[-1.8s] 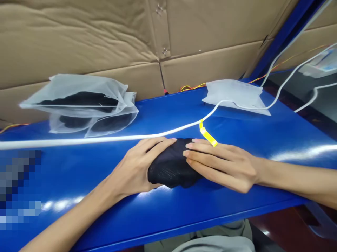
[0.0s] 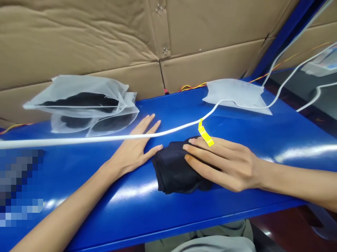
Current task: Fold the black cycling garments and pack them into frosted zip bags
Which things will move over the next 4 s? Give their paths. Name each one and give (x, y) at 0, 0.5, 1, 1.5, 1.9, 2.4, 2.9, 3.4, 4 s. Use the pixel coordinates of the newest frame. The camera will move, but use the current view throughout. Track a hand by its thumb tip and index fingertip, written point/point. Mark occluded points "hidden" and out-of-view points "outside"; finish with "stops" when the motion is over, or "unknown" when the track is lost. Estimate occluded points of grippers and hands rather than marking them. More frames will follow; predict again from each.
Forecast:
black cycling garment: (183, 168) (184, 170) (184, 171) (182, 172) (181, 173) (186, 160) (186, 160) (188, 155) (195, 139)
left hand: (163, 147)/(161, 123) (159, 140)/(163, 122) (168, 134)/(164, 114) (159, 121)/(157, 105) (170, 118)/(171, 100) (166, 113)/(162, 97) (166, 110)/(157, 94) (172, 115)/(173, 103) (169, 115)/(174, 113)
right hand: (202, 163)/(188, 161) (200, 163)/(188, 163) (201, 166)/(190, 164) (201, 164)/(189, 165) (199, 165)/(187, 166) (204, 155)/(189, 155) (205, 153)/(188, 153) (206, 148)/(191, 147) (216, 133)/(197, 129)

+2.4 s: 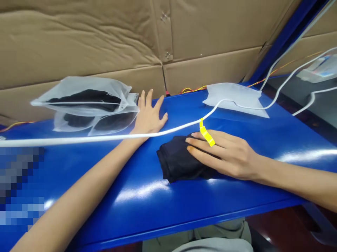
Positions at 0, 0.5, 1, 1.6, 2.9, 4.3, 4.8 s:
black cycling garment: (186, 159) (186, 159) (188, 155) (195, 139) (199, 128) (195, 176) (195, 177)
frosted zip bag with barcode label: (235, 99) (235, 99) (235, 99) (235, 99) (235, 99) (181, 116) (179, 127)
left hand: (167, 114)/(163, 98) (168, 111)/(159, 95) (173, 116)/(174, 105) (170, 116)/(175, 114) (163, 139)/(168, 127) (164, 138)/(171, 132) (163, 151)/(163, 153)
right hand: (203, 154)/(189, 154) (204, 153)/(189, 152) (205, 148)/(191, 147) (215, 134)/(197, 130) (216, 133)/(205, 118) (215, 168)/(194, 162) (219, 168)/(195, 163)

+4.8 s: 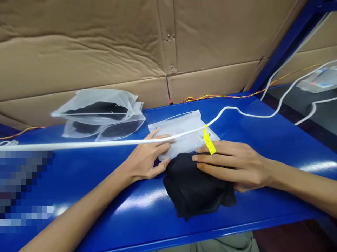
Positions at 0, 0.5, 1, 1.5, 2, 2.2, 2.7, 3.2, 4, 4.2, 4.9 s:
black cycling garment: (199, 185) (199, 188) (200, 190) (200, 189) (200, 187) (196, 179) (195, 179) (191, 185) (194, 164) (197, 163) (200, 163)
frosted zip bag with barcode label: (182, 134) (176, 131) (174, 127) (172, 128) (167, 130) (165, 129) (174, 130) (186, 133) (189, 132) (185, 131) (184, 132)
left hand: (167, 158)/(167, 160) (157, 141)/(167, 142) (171, 153)/(179, 141) (168, 147)/(172, 136) (173, 155)/(171, 146) (165, 148)/(171, 144) (164, 151)/(173, 150) (174, 162)/(187, 149) (170, 153)/(181, 144) (172, 155)/(184, 144) (176, 161)/(193, 154)
right hand: (222, 177)/(198, 171) (226, 182)/(200, 172) (226, 183)/(200, 172) (221, 180)/(200, 173) (222, 180)/(200, 171) (215, 169)/(198, 166) (213, 170)/(199, 169) (212, 171)/(198, 170) (219, 148)/(199, 145) (219, 149)/(200, 141) (212, 149)/(199, 143)

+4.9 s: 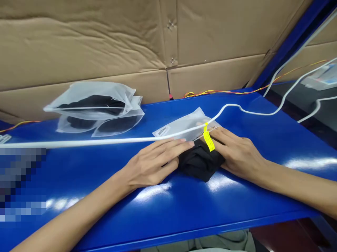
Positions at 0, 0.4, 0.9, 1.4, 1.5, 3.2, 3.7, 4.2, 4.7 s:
black cycling garment: (201, 160) (199, 158) (197, 154) (194, 155) (192, 152) (192, 141) (186, 137) (194, 125) (209, 105)
frosted zip bag with barcode label: (184, 128) (184, 128) (182, 131) (179, 134) (179, 133) (185, 133) (181, 132) (190, 120) (208, 101)
left hand: (176, 158)/(194, 150) (179, 161)/(172, 159) (177, 159)/(191, 153) (177, 159)/(194, 144) (174, 155)/(189, 140) (169, 149)/(187, 141) (170, 150)/(187, 141) (170, 150)/(186, 136) (174, 152)/(181, 139)
right hand: (213, 146)/(200, 140) (206, 156)/(196, 140) (211, 147)/(188, 143) (204, 157)/(198, 147) (202, 159)/(198, 151) (205, 147)/(186, 144) (207, 145)/(193, 139) (212, 132)/(196, 123) (222, 115)/(210, 101)

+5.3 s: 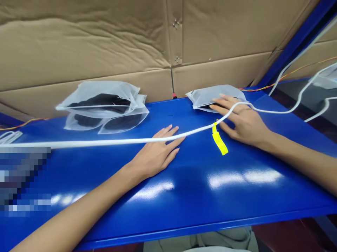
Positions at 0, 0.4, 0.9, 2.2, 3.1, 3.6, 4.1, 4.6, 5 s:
black cycling garment: (215, 103) (217, 103) (215, 102) (189, 143) (196, 150) (198, 153) (202, 162) (210, 173) (205, 178)
frosted zip bag with barcode label: (215, 98) (216, 98) (213, 98) (188, 135) (194, 139) (198, 139) (197, 139) (194, 139) (195, 137)
left hand: (178, 150)/(186, 137) (179, 150)/(186, 137) (178, 149)/(186, 137) (176, 155)/(188, 132) (187, 163)/(194, 137) (179, 168)/(196, 136) (180, 171)/(196, 136) (187, 183)/(194, 137) (179, 183)/(190, 138)
right hand: (218, 122)/(208, 107) (211, 138)/(199, 131) (218, 121)/(211, 114) (214, 158)/(201, 158) (210, 150)/(202, 147) (212, 154)/(195, 155) (210, 160)/(199, 162) (230, 178)/(222, 183) (228, 181)/(214, 194)

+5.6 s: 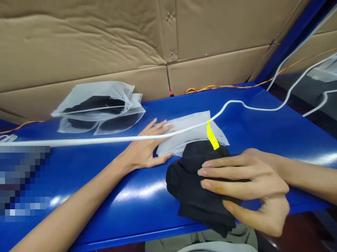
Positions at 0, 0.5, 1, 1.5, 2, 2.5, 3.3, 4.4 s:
black cycling garment: (201, 185) (196, 168) (196, 159) (200, 158) (195, 158) (194, 156) (198, 149) (197, 146)
frosted zip bag with barcode label: (190, 133) (178, 111) (177, 108) stops
left hand: (171, 155)/(178, 132) (161, 131)/(166, 121) (163, 134)/(164, 118) (180, 175)/(188, 128) (172, 150)/(180, 123) (164, 144)/(164, 146) (179, 162)/(189, 157) (177, 166)/(180, 168)
right hand: (227, 194)/(213, 202) (218, 180)/(204, 175) (213, 162)/(197, 145) (208, 149)/(201, 140) (211, 138)/(201, 114) (206, 144)/(198, 134) (215, 174)/(202, 150) (217, 135)/(214, 130)

